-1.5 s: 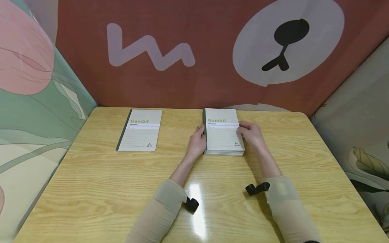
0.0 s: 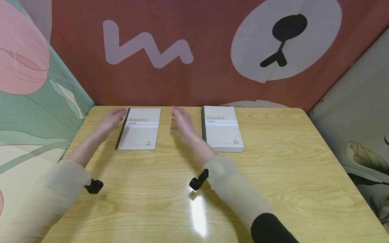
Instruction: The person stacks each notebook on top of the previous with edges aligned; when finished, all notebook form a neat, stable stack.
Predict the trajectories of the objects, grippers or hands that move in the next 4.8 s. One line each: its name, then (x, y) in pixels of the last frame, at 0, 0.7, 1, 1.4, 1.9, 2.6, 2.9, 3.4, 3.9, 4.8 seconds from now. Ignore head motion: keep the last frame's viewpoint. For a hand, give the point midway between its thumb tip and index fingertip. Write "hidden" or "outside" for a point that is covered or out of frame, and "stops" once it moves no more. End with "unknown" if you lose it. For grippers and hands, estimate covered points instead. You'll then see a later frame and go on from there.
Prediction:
white Gambit notebook with dark spine: (139, 128) (139, 128) (139, 129) (139, 129) (147, 120) (190, 114) (208, 115) (221, 118) (222, 122) (221, 124)
left hand: (125, 109) (119, 113) (119, 115) (125, 123) (131, 114) (169, 109) (187, 110) (202, 114) (204, 119) (204, 123)
right hand: (174, 107) (164, 111) (164, 114) (157, 123) (167, 115) (210, 107) (227, 108) (240, 112) (241, 116) (238, 120)

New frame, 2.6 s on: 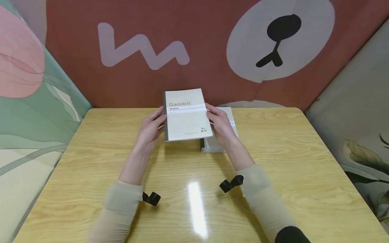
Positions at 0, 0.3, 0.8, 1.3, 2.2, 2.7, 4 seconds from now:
white Gambit notebook with dark spine: (187, 115) (205, 115) (218, 118) (219, 122) (218, 125) stops
left hand: (166, 110) (184, 110) (199, 114) (202, 120) (201, 123) stops
right hand: (207, 107) (224, 108) (237, 112) (238, 117) (236, 120) stops

